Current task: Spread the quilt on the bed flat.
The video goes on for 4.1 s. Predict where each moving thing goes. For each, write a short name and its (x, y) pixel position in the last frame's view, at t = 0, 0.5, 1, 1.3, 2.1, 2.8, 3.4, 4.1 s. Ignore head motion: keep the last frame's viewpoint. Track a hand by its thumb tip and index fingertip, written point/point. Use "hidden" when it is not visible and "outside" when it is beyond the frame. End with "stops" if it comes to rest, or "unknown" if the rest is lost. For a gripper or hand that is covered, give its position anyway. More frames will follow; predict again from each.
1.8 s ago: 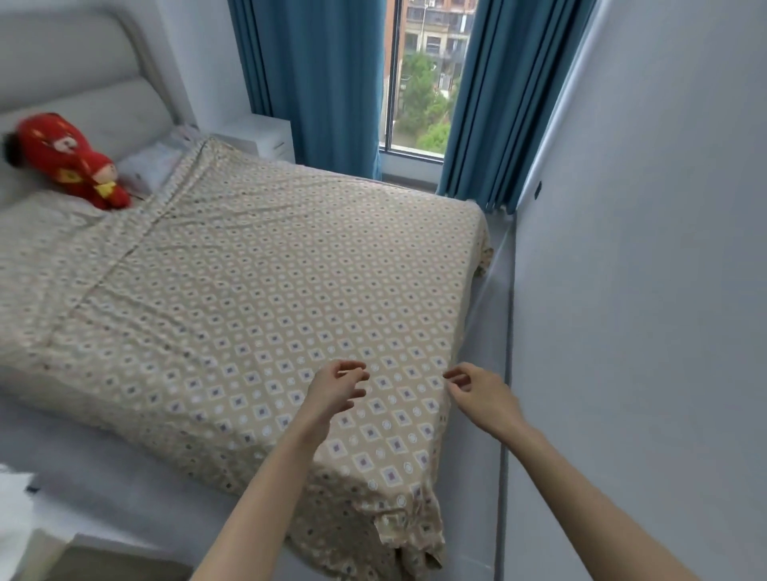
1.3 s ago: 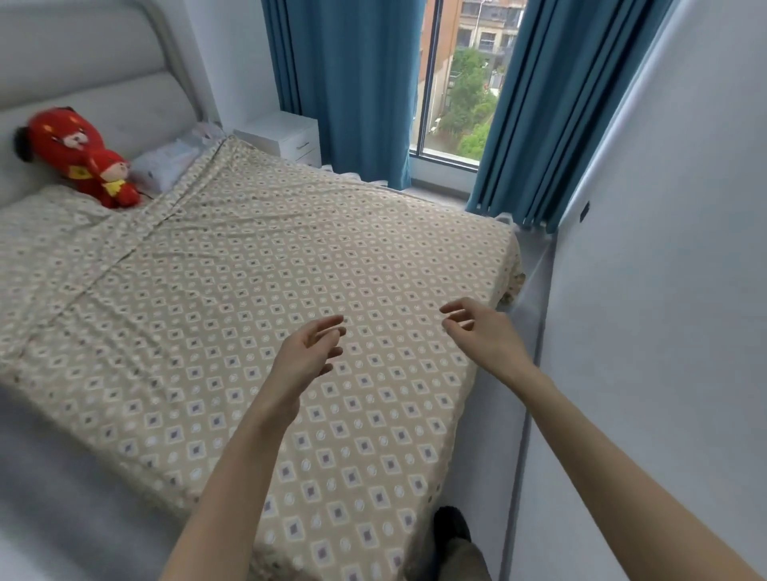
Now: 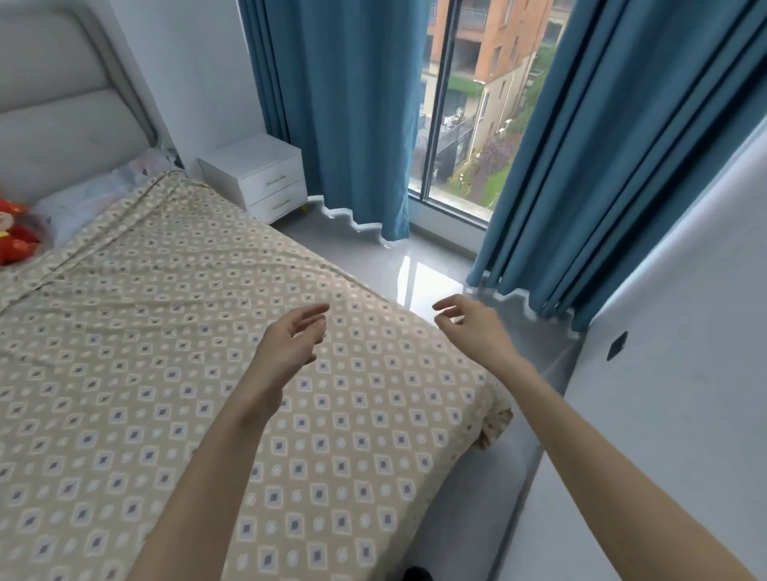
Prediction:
beige diamond-patterned quilt: (198, 383) (198, 383) (198, 383) (198, 383) (198, 383) (198, 383) (129, 191) (137, 189)
left hand: (320, 317)/(328, 301) (463, 198)/(466, 193) (448, 140)/(445, 138) (410, 126)/(404, 128) (286, 105)/(279, 106) (202, 106)/(199, 112) (169, 159)/(169, 165) (169, 172)/(168, 179)
right hand: (437, 315)/(431, 307) (525, 210)/(519, 207) (501, 141)/(496, 139) (452, 120)/(445, 121) (316, 100)/(310, 104) (218, 106)/(217, 112) (171, 154)/(167, 159) (173, 159)/(173, 159)

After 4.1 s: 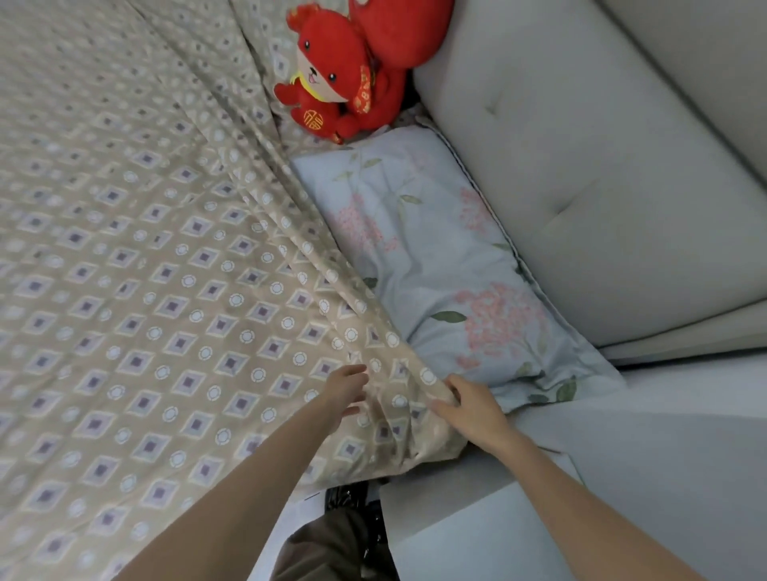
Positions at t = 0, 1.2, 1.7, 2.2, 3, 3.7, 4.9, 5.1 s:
beige diamond-patterned quilt: (156, 287) outside outside outside (21, 349) (32, 360) (40, 443) (43, 458)
left hand: (366, 379)/(368, 368) (166, 508)/(167, 499) outside outside/(62, 570) (136, 402)/(124, 398) (67, 409)/(72, 413) (133, 554)/(128, 562) (121, 573)/(121, 577)
right hand: (428, 403)/(441, 403) outside outside outside (274, 355)/(288, 346) (314, 343)/(317, 350) (317, 454)/(331, 456) (333, 460)/(336, 466)

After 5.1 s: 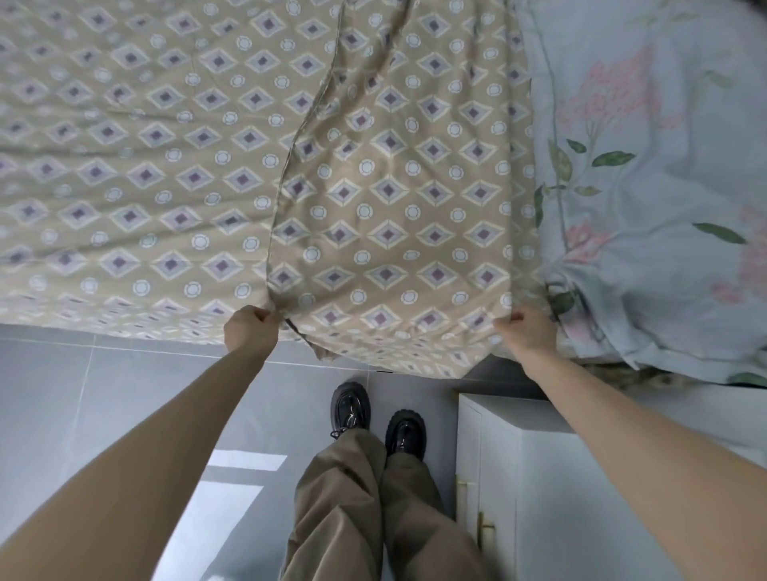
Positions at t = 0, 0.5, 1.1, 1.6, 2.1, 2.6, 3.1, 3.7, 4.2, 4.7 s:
beige diamond-patterned quilt: (258, 168) (256, 181) (260, 175) (242, 129) outside outside outside outside outside (341, 8)
left hand: (273, 312)/(267, 319) (286, 308)/(269, 314) (250, 308)/(259, 300) (277, 298)/(258, 294) (279, 120)/(270, 117) outside/(329, 11) outside outside outside (305, 32)/(301, 54)
right hand: (498, 319)/(499, 326) (500, 318)/(502, 317) (518, 322)/(514, 315) (511, 337)/(520, 329) (499, 181)/(499, 181) (477, 56)/(480, 58) (471, 33)/(479, 38) outside outside (525, 89)/(528, 90)

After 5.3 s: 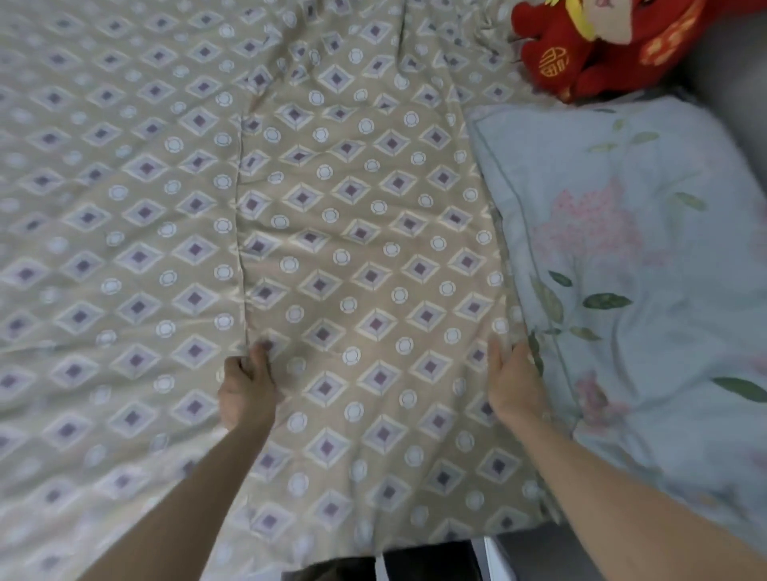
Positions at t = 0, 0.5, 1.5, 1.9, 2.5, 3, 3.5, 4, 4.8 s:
beige diamond-patterned quilt: (252, 258) (244, 349) (223, 415) (35, 213) stops
left hand: (252, 343)/(251, 371) (256, 432)/(261, 458) (252, 567)/(223, 564) outside/(242, 578) unknown
right hand: (497, 339)/(512, 351) (520, 413)/(517, 431) (551, 517)/(546, 505) (578, 574)/(570, 537) outside unknown

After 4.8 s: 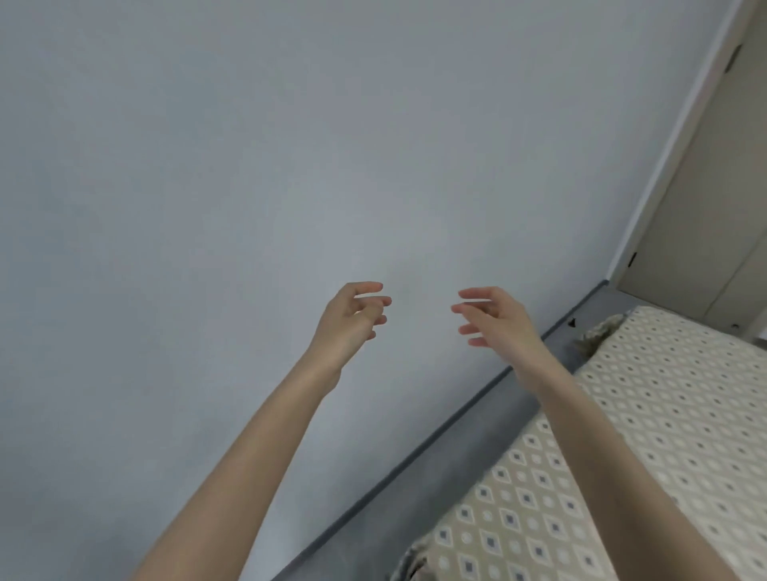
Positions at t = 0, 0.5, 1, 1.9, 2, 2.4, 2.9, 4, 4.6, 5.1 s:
left hand: (376, 301)/(383, 283) (437, 229)/(446, 220) (539, 213)/(546, 209) (708, 154)/(713, 153) (722, 150)/(727, 149) outside outside outside outside outside
right hand: (461, 302)/(460, 292) (512, 252)/(512, 245) (602, 243)/(604, 239) (759, 179)/(763, 177) outside outside outside outside outside outside

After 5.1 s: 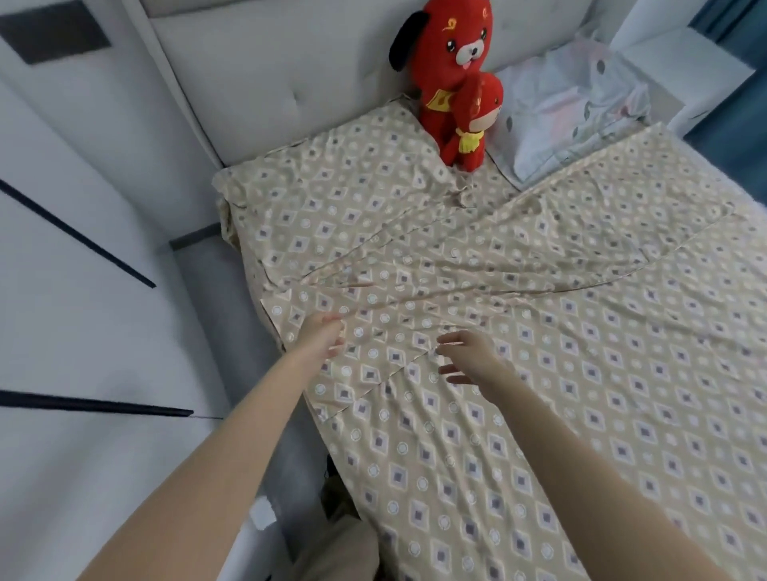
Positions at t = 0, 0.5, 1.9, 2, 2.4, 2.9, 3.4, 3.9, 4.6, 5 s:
beige diamond-patterned quilt: (569, 371) (482, 345) (498, 383) (495, 379) (456, 351) (422, 323) (446, 329) (467, 356) (471, 381) (488, 406)
left hand: (342, 322)/(343, 315) (356, 392)/(358, 365) (327, 464)/(326, 456) (319, 429)/(321, 434) (284, 329)/(275, 343) (259, 307)/(265, 315) (271, 331)/(266, 335) (319, 420)/(322, 442) (335, 469)/(337, 468) (362, 476)/(362, 482)
right hand: (440, 348)/(437, 341) (409, 361)/(409, 359) (429, 438)/(429, 440) (431, 432)/(440, 433) (390, 361)/(394, 355) (364, 334)/(368, 329) (376, 368)/(369, 355) (419, 423)/(428, 431) (424, 429)/(424, 440) (486, 445)/(496, 423)

